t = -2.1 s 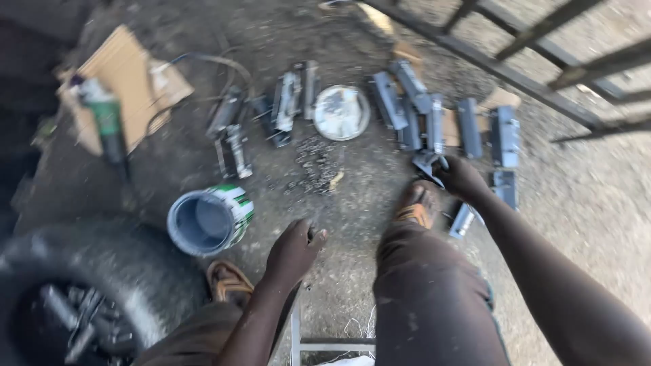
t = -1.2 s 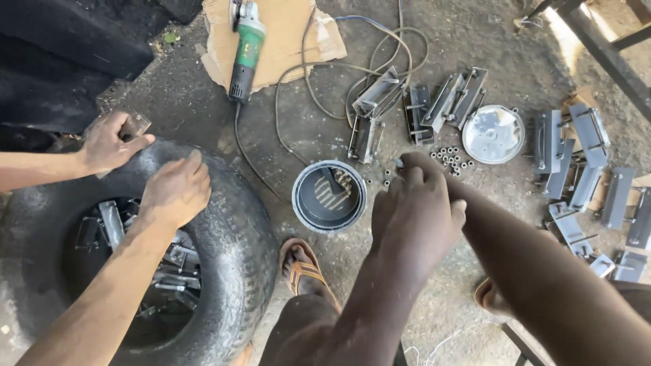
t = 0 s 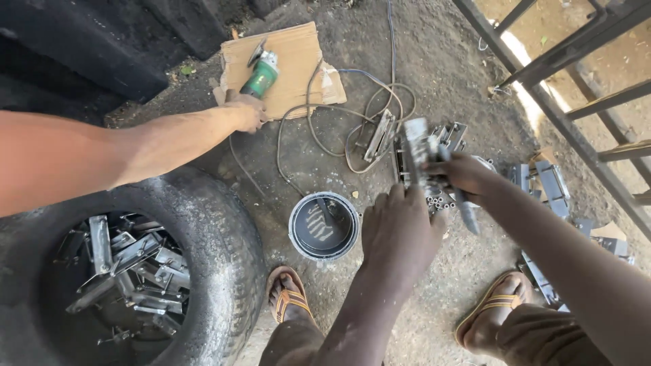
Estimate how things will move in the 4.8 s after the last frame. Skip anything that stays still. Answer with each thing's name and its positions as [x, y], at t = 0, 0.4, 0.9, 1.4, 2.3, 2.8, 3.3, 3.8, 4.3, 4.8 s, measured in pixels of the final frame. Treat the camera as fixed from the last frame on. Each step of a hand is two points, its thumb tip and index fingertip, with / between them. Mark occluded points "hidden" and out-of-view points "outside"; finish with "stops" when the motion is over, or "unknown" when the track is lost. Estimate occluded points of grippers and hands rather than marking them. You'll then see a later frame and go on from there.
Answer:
paintbrush with gray paint: [458, 193] [451, 232] [448, 219] [443, 215] [457, 209] [450, 210] [441, 180] [429, 188] [426, 191] [446, 214]
steel angle bracket with holes: [417, 158] [414, 178] [394, 182] [391, 175] [367, 170] [406, 193] [418, 194] [398, 170] [403, 167] [377, 168]
metal strip with two bolts: hidden hidden [411, 178] [409, 178] [437, 172] [437, 170] [441, 157] [430, 160] [427, 165] [421, 156]
left hand: [369, 168]/[365, 170] [410, 160]/[393, 183] [371, 151]/[364, 175] [373, 142]/[359, 158] [353, 149]/[360, 170] [402, 168]/[400, 186] [398, 193]/[404, 186] [390, 191]/[390, 189] [397, 186]/[397, 181] [371, 174]/[368, 174]
right hand: [424, 171]/[426, 172] [423, 206]/[417, 201] [417, 184]/[412, 176] [403, 187]/[401, 186] [434, 162]/[430, 169] [422, 176]/[423, 179] [409, 187]/[416, 179] [402, 201]/[408, 190] [397, 204]/[408, 198] [411, 193]/[417, 187]

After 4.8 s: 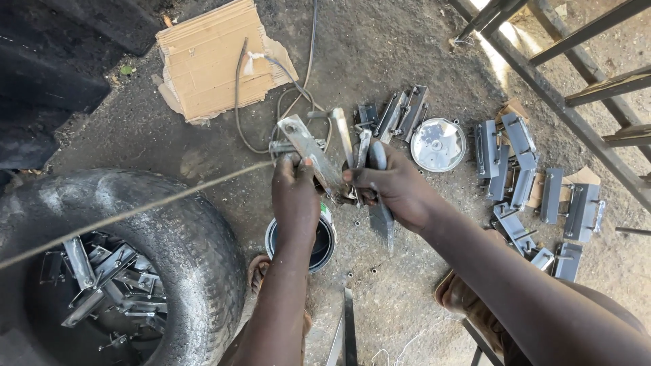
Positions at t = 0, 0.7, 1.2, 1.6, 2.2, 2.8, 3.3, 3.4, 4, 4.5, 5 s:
paintbrush with gray paint: [380, 195] [374, 199] [387, 159] [367, 178] [399, 176] [398, 176] [374, 201] [363, 167] [399, 180] [365, 196] [318, 221]
steel angle bracket with holes: [310, 156] [320, 154] [303, 161] [296, 163] [327, 166] [344, 161] [300, 148] [282, 150] [371, 159] [338, 160] [162, 162]
metal strip with two bolts: [344, 140] [341, 149] [364, 133] [345, 164] [329, 127] [312, 88] stops
metal strip with two bolts: [361, 163] [348, 193] [369, 180] [359, 183] [338, 158] [316, 133] stops
left hand: [307, 162]/[309, 160] [311, 165]/[312, 166] [294, 161]/[294, 155] [281, 161]/[283, 159] [318, 153]/[327, 166] [259, 141]/[331, 148] [321, 156]/[317, 158] [304, 156]/[300, 150] [371, 196]/[374, 189] [324, 195]/[314, 192] [179, 196]/[179, 192]
right hand: [343, 179]/[351, 170] [327, 171]/[331, 176] [354, 156]/[364, 170] [351, 196]/[351, 196] [358, 141]/[363, 132] [374, 127]/[377, 131] [345, 178]/[354, 174] [337, 184]/[342, 186] [379, 128]/[380, 142] [355, 130]/[352, 149] [327, 172]/[324, 209]

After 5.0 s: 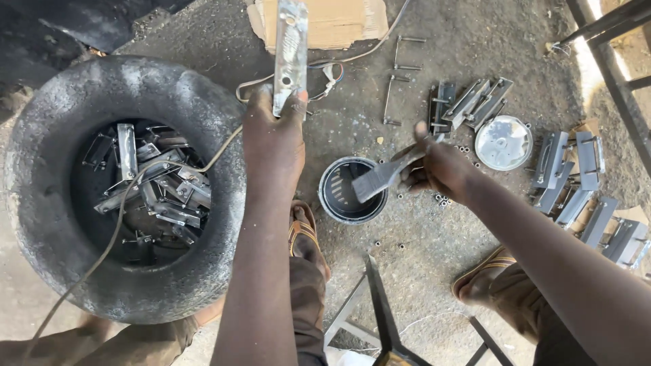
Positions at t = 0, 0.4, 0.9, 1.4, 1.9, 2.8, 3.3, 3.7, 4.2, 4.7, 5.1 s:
paintbrush with gray paint: [392, 171] [361, 181] [350, 180] [361, 177] [412, 165] [632, 119] [613, 105] [632, 104] outside outside outside
steel angle bracket with holes: [291, 53] [265, 64] [256, 64] [280, 65] [354, 41] [497, 127] [512, 133] [508, 135] [495, 128] stops
left hand: [298, 91]/[289, 93] [263, 91]/[265, 90] [263, 78]/[277, 80] [276, 72]/[289, 87] [343, 58]/[357, 61] [474, 139]/[466, 137] [480, 136]/[479, 140] [474, 140]/[478, 136] [448, 136]/[452, 144] [449, 134]/[453, 138] [450, 138]/[455, 143]
right hand: [423, 121]/[398, 163] [364, 182]/[367, 175] [344, 185]/[348, 180] [369, 171]/[370, 174] [438, 150]/[421, 163] outside/[640, 109] [627, 102]/[611, 104] [650, 100]/[635, 101] outside outside outside

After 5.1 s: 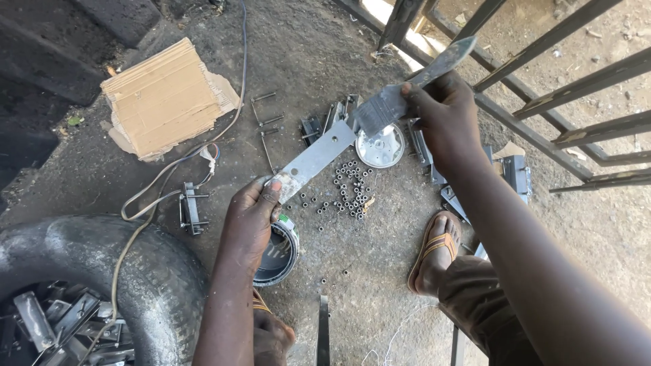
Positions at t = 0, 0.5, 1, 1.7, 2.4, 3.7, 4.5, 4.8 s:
paintbrush with gray paint: [405, 90] [341, 133] [345, 137] [348, 127] [360, 112] [269, 233] [349, 157] [350, 146]
steel angle bracket with holes: [314, 161] [301, 174] [310, 147] [307, 153] [303, 150] [145, 186] [245, 166] [293, 143]
left hand: [280, 182]/[292, 182] [290, 177]/[301, 178] [283, 175]/[294, 176] [287, 176]/[298, 180] [275, 176]/[282, 189] [132, 203]/[149, 220] [209, 188]/[214, 202] [256, 170]/[258, 187]
right hand: [406, 89]/[408, 87] [340, 129]/[347, 131] [339, 134]/[348, 131] [343, 126]/[348, 120] [359, 114]/[362, 110] [271, 243]/[274, 234] [359, 157]/[352, 147] [361, 143]/[349, 123]

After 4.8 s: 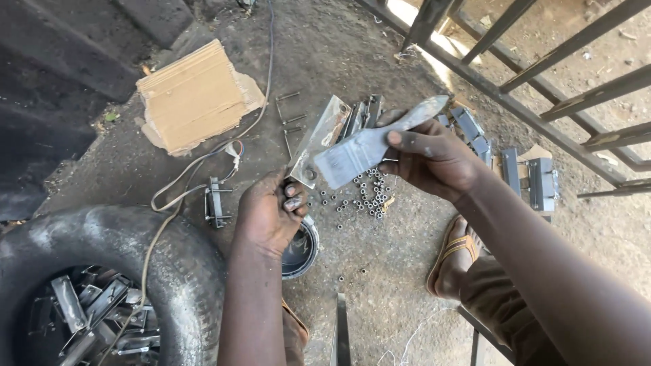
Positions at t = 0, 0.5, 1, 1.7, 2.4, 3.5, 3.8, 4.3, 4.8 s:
paintbrush with gray paint: [378, 142] [375, 141] [368, 141] [394, 114] [416, 98] [425, 91] [404, 104] [390, 119] [368, 138]
steel angle bracket with holes: [319, 140] [343, 139] [339, 139] [335, 163] [329, 163] [328, 150] [328, 157] [322, 153] [332, 150]
left hand: [283, 165]/[285, 182] [303, 166]/[302, 182] [305, 166]/[303, 180] [298, 172]/[294, 186] [295, 180]/[289, 192] [293, 171]/[289, 192] [295, 173]/[290, 195] [305, 173]/[306, 178] [307, 174]/[313, 174]
right hand: [389, 139]/[378, 120] [381, 138]/[373, 124] [375, 140]/[369, 126] [395, 112]/[395, 105] [423, 95]/[426, 90] [427, 87]/[429, 79] [407, 106]/[404, 91] [389, 115]/[391, 107] [369, 138]/[369, 131]

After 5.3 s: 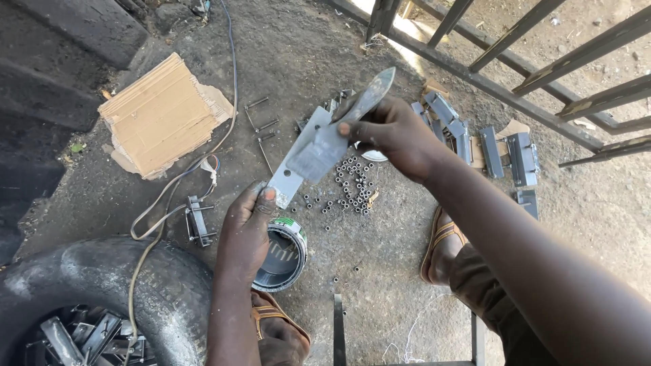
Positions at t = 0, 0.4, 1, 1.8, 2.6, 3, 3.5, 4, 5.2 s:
paintbrush with gray paint: [339, 128] [388, 82] [400, 76] [334, 132] [346, 116] [333, 141] [404, 77] [324, 180] [308, 220]
steel angle bracket with holes: [300, 158] [298, 157] [301, 159] [292, 159] [282, 150] [269, 142] [290, 172] [322, 209] [305, 189]
left hand: [268, 191]/[279, 184] [261, 189]/[272, 208] [266, 192]/[282, 186] [259, 191]/[275, 190] [246, 198]/[245, 210] [246, 198]/[248, 206] [274, 198]/[274, 215] [301, 222]/[298, 216] [302, 200]/[316, 211]
right hand: [341, 121]/[342, 115] [382, 77]/[386, 75] [399, 71]/[401, 69] [333, 131]/[330, 122] [349, 117]/[346, 103] [343, 147]/[330, 136] [402, 65]/[399, 71] [327, 189]/[324, 183] [310, 213]/[316, 211]

